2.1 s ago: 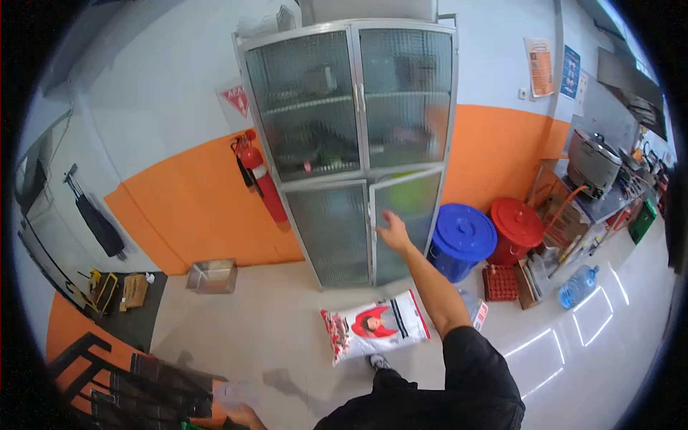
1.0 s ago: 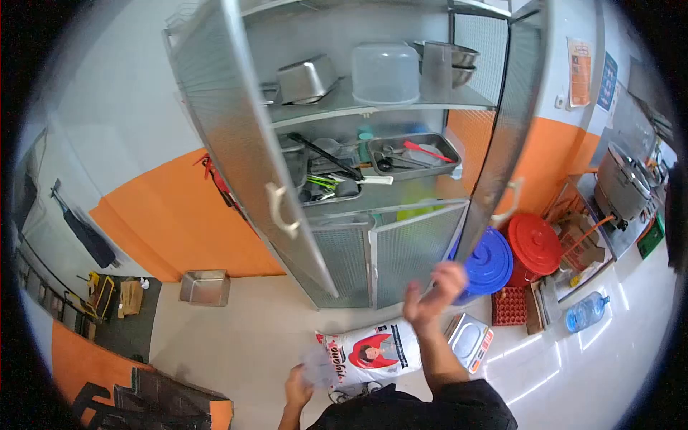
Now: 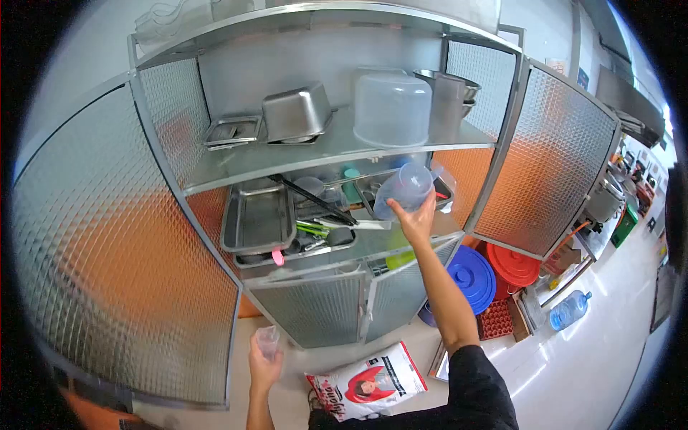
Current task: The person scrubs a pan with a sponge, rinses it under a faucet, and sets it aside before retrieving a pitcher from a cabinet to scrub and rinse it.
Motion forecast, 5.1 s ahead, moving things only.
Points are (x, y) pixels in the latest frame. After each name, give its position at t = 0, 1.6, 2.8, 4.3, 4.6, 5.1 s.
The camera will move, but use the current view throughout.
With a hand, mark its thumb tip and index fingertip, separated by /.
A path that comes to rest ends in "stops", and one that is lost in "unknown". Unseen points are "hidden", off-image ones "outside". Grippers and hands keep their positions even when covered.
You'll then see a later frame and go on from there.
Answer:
clear plastic measuring jug: (404, 191) (419, 205) hidden hidden hidden hidden
left hand: (282, 348)/(267, 331) (423, 337)/(424, 333) unknown
right hand: (390, 201)/(431, 180) outside unknown

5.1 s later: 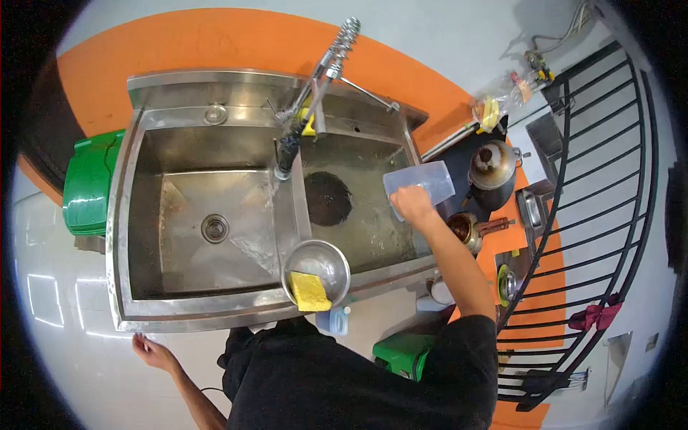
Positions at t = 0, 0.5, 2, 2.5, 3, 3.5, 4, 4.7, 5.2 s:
translucent plastic pitcher: (419, 187) (283, 200) (237, 243) (239, 246) stops
blue dish soap jug: (333, 320) (333, 320) (333, 320) (339, 326) (346, 334) (399, 368) (382, 337) (377, 310) (375, 318)
small white bottle cap: hidden (346, 326) hidden hidden (349, 328) (329, 313) (271, 266) (190, 263) (219, 262)
left hand: (142, 336)/(135, 332) (259, 229)/(266, 216) (238, 275)/(237, 269) (238, 274)/(232, 264) (386, 325)/(395, 317) (407, 346)/(416, 338) (276, 270)/(272, 254) (199, 265)/(195, 254) (225, 264)/(222, 253)
right hand: (405, 203)/(402, 199) (302, 250)/(299, 245) (368, 326)/(370, 326) (333, 321)/(343, 320) (349, 344)/(356, 341) (404, 366)/(411, 361) (393, 333)/(395, 312) (362, 294)/(372, 287) (392, 313)/(401, 308)

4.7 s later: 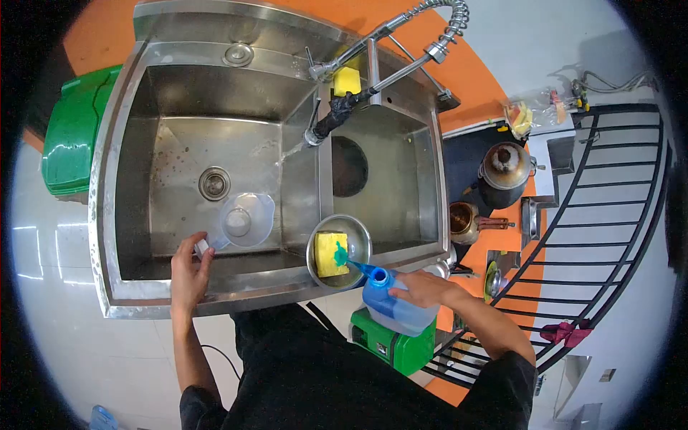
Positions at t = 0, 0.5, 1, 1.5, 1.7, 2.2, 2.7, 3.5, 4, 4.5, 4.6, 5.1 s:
blue dish soap jug: (399, 304) (399, 311) (371, 315) (357, 314) (351, 311) (344, 301) (328, 285) (336, 287) (330, 285) (331, 283) (331, 284) (331, 296)
small white bottle cap: (202, 248) (233, 246) (308, 284) (344, 299) (354, 303) (338, 289) (322, 278) (330, 277) hidden hidden hidden hidden
left hand: (209, 247)/(204, 232) (242, 246)/(238, 232) (384, 324)/(389, 309) (355, 311)/(359, 303) (355, 308)/(354, 300) (343, 292)/(336, 285) (328, 281)/(321, 275) (329, 282)/(328, 273) (297, 288)/(295, 278) (233, 312)/(227, 309) (212, 298)/(212, 298) (226, 287)/(230, 295)
right hand: (392, 290)/(398, 281) (417, 311)/(421, 304) (371, 328)/(372, 323) (352, 324)/(354, 320) (346, 322)/(348, 317) (340, 309)/(343, 304) (324, 293)/(326, 287) (333, 283)/(337, 277) (324, 282)/(325, 280) (326, 276)/(328, 277) (328, 275)/(330, 277) (319, 283)/(322, 279)

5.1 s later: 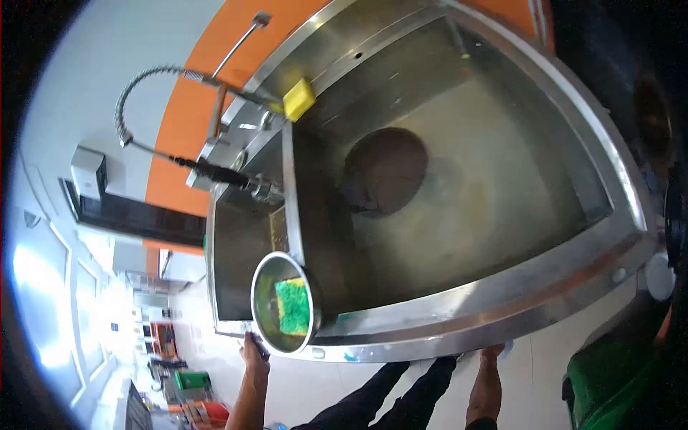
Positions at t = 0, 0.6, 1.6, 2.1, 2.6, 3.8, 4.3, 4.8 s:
black faucet spray head: (228, 176) (228, 176) (228, 176) (228, 176) (228, 176) (226, 196) (220, 209) (244, 206)

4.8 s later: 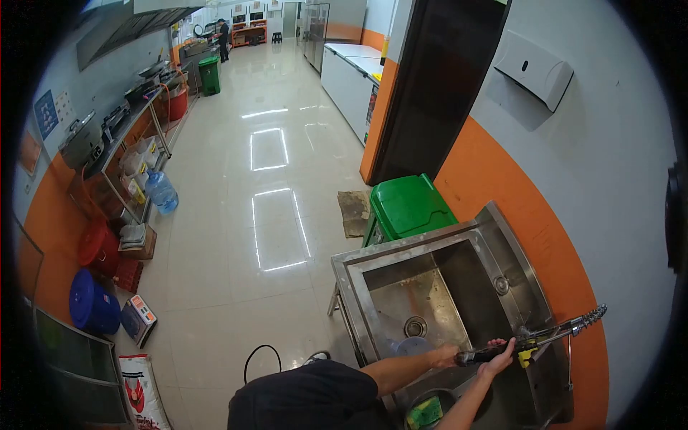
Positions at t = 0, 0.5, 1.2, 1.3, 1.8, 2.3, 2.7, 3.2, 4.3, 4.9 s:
yellow sponge: (425, 413) (428, 410) (432, 407) (441, 399) (442, 405) (438, 409) (438, 406) (432, 410) (440, 409) (427, 415)
small steel bowl: (431, 410) (431, 410) (438, 412) (446, 404) (444, 409) (444, 409) (441, 408) (438, 410) (433, 412) (433, 412)
black faucet spray head: (484, 354) (496, 351) (487, 363) (488, 369) (484, 372) (482, 381) (481, 380) (481, 379) (488, 357) (515, 348)
left hand: (462, 346)/(466, 350) (498, 357)/(493, 350) (514, 367)/(506, 365) (515, 371)/(507, 369) (511, 373)/(503, 371) (506, 385)/(499, 383) (505, 384)/(499, 383) (503, 383)/(496, 382) (498, 366)/(497, 363) (410, 343)/(420, 334)
right hand: (516, 335)/(503, 341) (456, 358)/(456, 354) (426, 411)/(445, 406) (435, 404)/(455, 398) (441, 399)/(458, 396) (444, 406)/(456, 405) (436, 411)/(448, 408) (432, 412)/(443, 407) (433, 413)/(453, 405) (424, 410)/(439, 401)

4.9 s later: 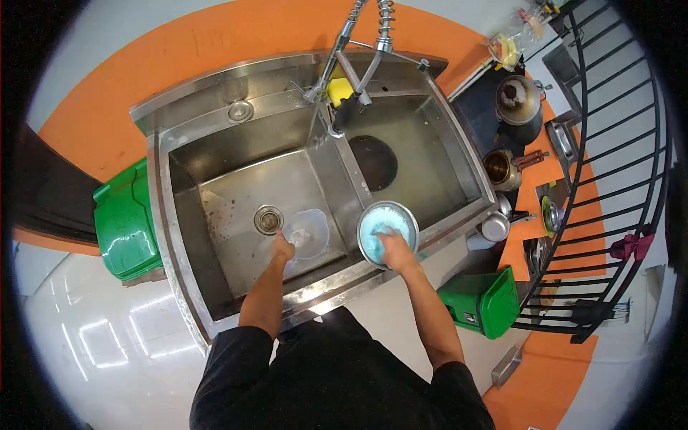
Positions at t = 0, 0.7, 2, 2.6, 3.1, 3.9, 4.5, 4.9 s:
translucent plastic pitcher: (306, 233) (284, 225) (282, 236) (292, 261) (289, 277) (225, 275) (258, 259) (274, 285)
yellow sponge: (387, 234) (392, 231) (262, 195) (293, 185) (294, 209) (245, 225) (277, 212) (246, 219)
left hand: (290, 241)/(278, 225) (272, 237)/(282, 236) (265, 252)/(257, 239) (239, 242)/(242, 234) (264, 257)/(267, 250) (228, 243)/(227, 226) (246, 272)/(246, 261) (249, 251)/(240, 264)
right hand: (385, 247)/(377, 229) (395, 244)/(398, 224) (261, 201)/(261, 191) (288, 183)/(288, 179) (285, 197)/(273, 202) (235, 242)/(232, 217) (256, 209)/(256, 208) (249, 221)/(236, 215)

